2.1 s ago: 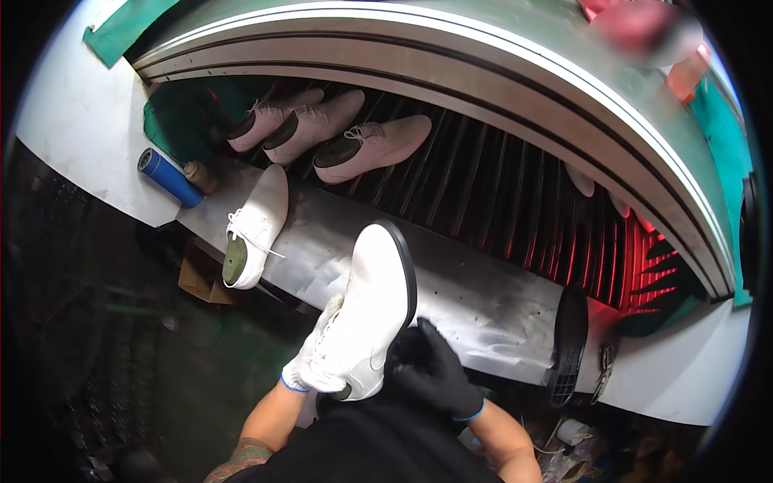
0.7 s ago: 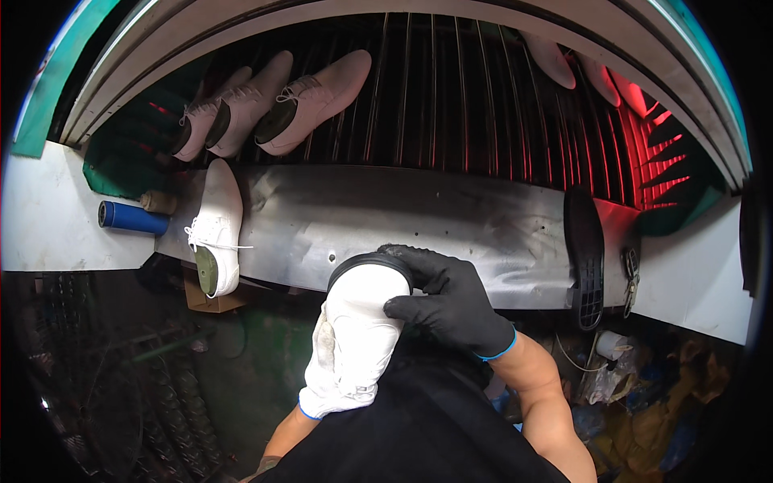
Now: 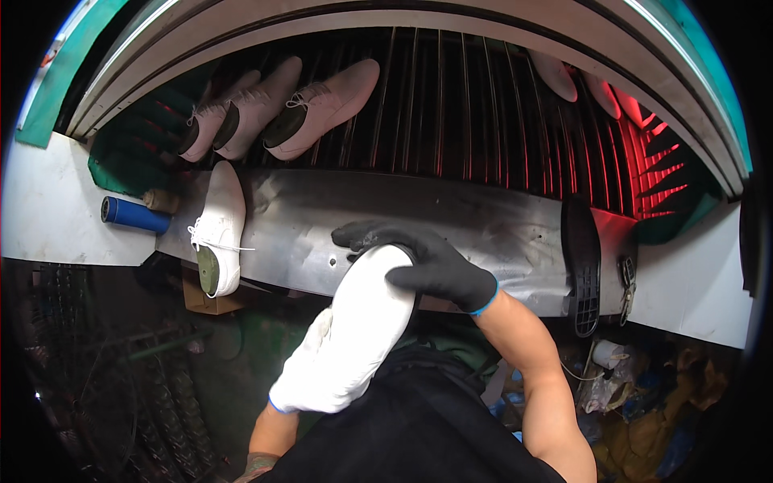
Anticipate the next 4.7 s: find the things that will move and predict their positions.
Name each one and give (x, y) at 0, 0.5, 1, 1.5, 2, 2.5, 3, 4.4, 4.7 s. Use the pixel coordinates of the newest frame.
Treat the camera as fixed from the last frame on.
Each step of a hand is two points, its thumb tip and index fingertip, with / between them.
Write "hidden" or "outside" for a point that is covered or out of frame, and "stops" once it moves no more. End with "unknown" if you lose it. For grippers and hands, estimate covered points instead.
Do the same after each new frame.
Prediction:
white lace-up shoe with black sole: (365, 320) (358, 336) (376, 329) (440, 279) (411, 276) (421, 282) (354, 260) hidden hidden
left hand: (357, 368)/(348, 313) (324, 343)/(352, 305) (350, 344)/(367, 294) (397, 326)/(385, 272) (403, 354)/(388, 333) (421, 381)/(404, 347) (296, 270)/(258, 204) (337, 259)/(330, 244) (314, 175)/(297, 143)
right hand: (380, 279)/(353, 241) (377, 254)/(380, 261) (419, 257)/(412, 247) (454, 351)/(440, 300) (453, 222)/(444, 191) (443, 208)/(437, 187) (434, 312)/(411, 235) (368, 47)/(370, 14) (493, 220)/(504, 176)

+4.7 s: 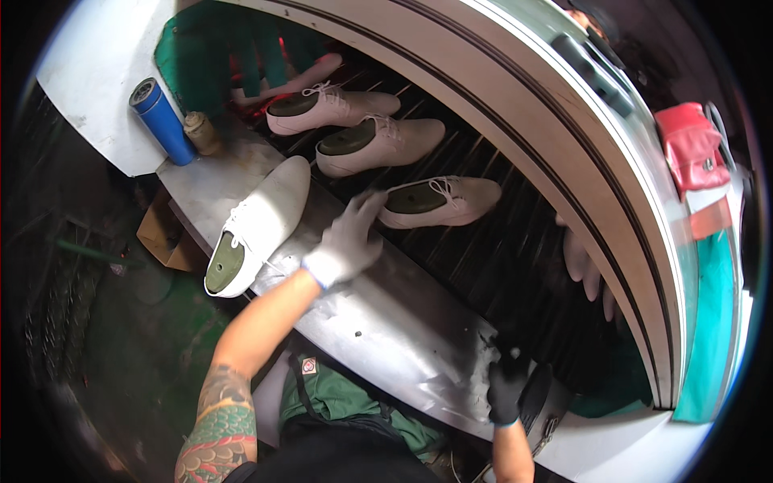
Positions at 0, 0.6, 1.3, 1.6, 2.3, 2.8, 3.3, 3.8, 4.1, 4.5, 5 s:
white lace-up shoe: (442, 202) (419, 252) (343, 350) (414, 384) (408, 388) (402, 380) (374, 378) (393, 390) (408, 399) (353, 395) (485, 367)
black rubber sole: hidden (451, 336) (458, 327) (481, 336) (478, 345) (446, 339) (406, 354) (435, 359) (456, 335) (326, 343) (456, 337)
left hand: (379, 238)/(382, 197) (363, 300)/(384, 266) (336, 404)/(335, 369) (353, 396)/(347, 363) (354, 400)/(338, 357) (358, 436)/(355, 370) (339, 429)/(356, 379) (341, 447)/(321, 370) (324, 405)/(323, 366) (379, 426)/(396, 380) (386, 404)/(401, 377)
right hand: (492, 356)/(518, 329) (486, 308)/(491, 292) (478, 350)/(496, 277) (458, 405)/(489, 307) (458, 411)/(477, 319) (411, 414)/(443, 294) (401, 382)/(410, 324) (421, 372)/(436, 334) (450, 413)/(484, 323) (425, 404)/(427, 339) (491, 364)/(513, 311)

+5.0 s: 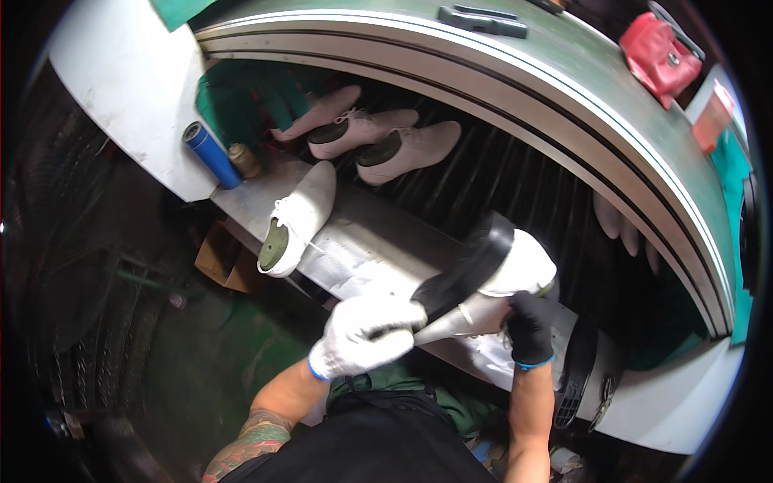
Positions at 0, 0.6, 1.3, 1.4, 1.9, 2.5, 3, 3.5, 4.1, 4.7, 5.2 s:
white lace-up shoe: (495, 290) (468, 279) (442, 329) (439, 327) (422, 316) (426, 330) (399, 331) (421, 316) (469, 284) (531, 188) (533, 181)
black rubber sole: (465, 268) (420, 260) (394, 334) (392, 338) (391, 312) (391, 315) (390, 294) (410, 265) (441, 309) hidden hidden
left hand: (409, 338)/(419, 308) (396, 245)/(410, 180) (392, 394)/(411, 328) (385, 383)/(408, 335) (380, 342)/(385, 324) (378, 262)/(375, 242) (340, 292)/(388, 277) (377, 319)/(404, 243) (424, 266)/(405, 213) (398, 297)/(405, 280) (396, 293)/(401, 280)
right hand: (507, 294)/(521, 246) (457, 300)/(506, 227) (430, 365)/(436, 318) (438, 354)/(432, 313) (424, 365)/(407, 338) (428, 400)/(425, 357) (424, 376)/(420, 333) (443, 381)/(451, 321) (489, 349)/(485, 296) (514, 182)/(531, 150) (501, 141)/(510, 113)

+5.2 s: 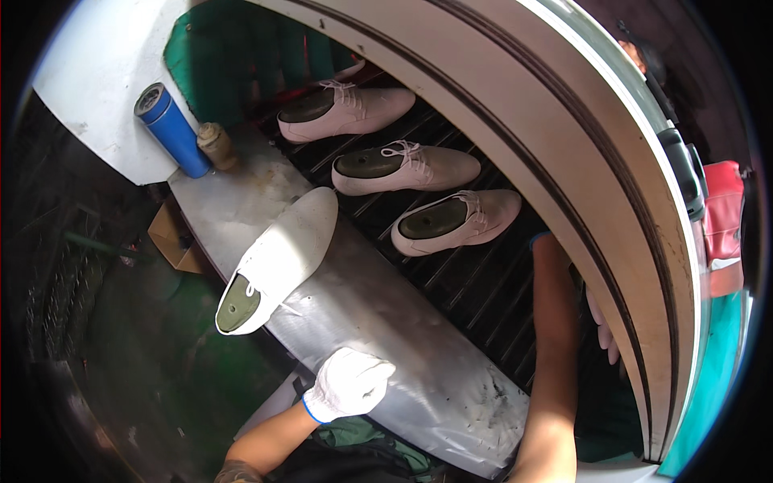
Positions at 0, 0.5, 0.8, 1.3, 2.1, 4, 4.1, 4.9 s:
white lace-up shoe: (458, 221) (458, 221) (457, 228) (390, 395) (478, 464) (436, 445) (438, 448) (420, 457)
black rubber sole: hidden hidden (460, 375) (459, 358) (509, 401) (444, 398) (445, 400) (379, 389)
left hand: (379, 374)/(389, 367) (393, 273)/(403, 221) (414, 237)/(430, 201) (325, 419)/(388, 371) (380, 435)/(374, 407) (364, 468)/(379, 420) (365, 467)/(378, 419) (369, 459)/(383, 420)
right hand: (529, 203)/(550, 174) (503, 378)/(533, 349) (439, 439)/(437, 414) (494, 335)/(502, 320) (474, 455)/(524, 384) (419, 456)/(439, 397) (423, 456)/(439, 395) (479, 441)/(476, 380)

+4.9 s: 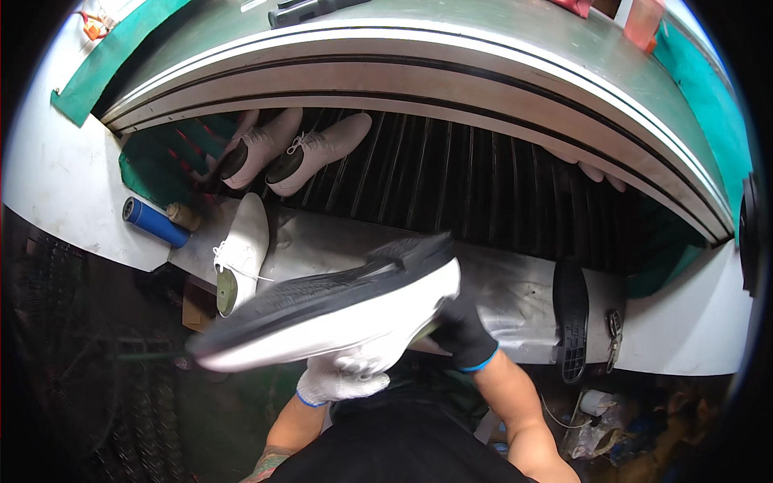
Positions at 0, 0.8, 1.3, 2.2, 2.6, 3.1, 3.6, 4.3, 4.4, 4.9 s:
white lace-up shoe: (350, 324) (381, 279) (382, 314) (394, 319) (394, 340) (382, 299) (369, 294) (356, 349) (360, 350) (419, 314)
black rubber sole: (326, 293) (305, 276) (327, 311) (359, 324) (364, 358) (349, 240) (400, 258) (389, 376) (394, 377) (385, 322)
left hand: (373, 381)/(371, 337) (263, 286)/(277, 214) (337, 366)/(312, 258) (342, 357)/(332, 324) (346, 257)/(344, 239) (354, 292)/(336, 220) (392, 373)/(352, 299) (328, 365)/(349, 320) (336, 362)/(350, 318) (368, 323)/(369, 311)
right hand: (436, 305)/(418, 255) (376, 319)/(384, 216) (377, 349)/(370, 284) (410, 349)/(392, 323) (422, 382)/(397, 354) (406, 356)/(411, 296) (405, 370)/(411, 316) (362, 328)/(359, 318) (372, 320)/(364, 311) (449, 359)/(418, 342)

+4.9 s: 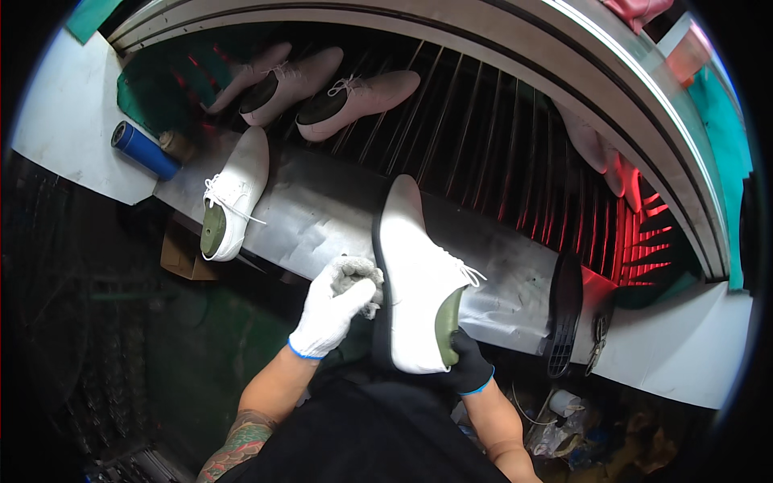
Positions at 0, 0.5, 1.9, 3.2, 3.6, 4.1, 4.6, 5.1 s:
white lace-up shoe: (419, 280) (445, 258) hidden hidden hidden hidden hidden hidden
white lace-up shoe: (358, 104) (358, 104) (358, 104) (354, 143) (317, 252) (375, 272) (399, 267) (399, 264)
black rubber sole: (382, 284) (408, 266) hidden hidden hidden hidden hidden hidden
black rubber sole: hidden hidden hidden (453, 228) (400, 221) (461, 195) (447, 191) (443, 188)
left hand: (367, 283)/(369, 269) (364, 257)/(364, 252) (361, 262)/(359, 253) (318, 190)/(348, 170) (298, 274)/(350, 274) (361, 331)/(346, 286) (373, 322)/(356, 281) (372, 320)/(356, 281)
right hand: (448, 332)/(413, 310) (473, 323)/(446, 284) (413, 62)/(415, 47) (480, 206)/(487, 189) (426, 205)/(428, 176) (460, 249)/(484, 167) (442, 288)/(464, 178) (434, 288)/(446, 168)

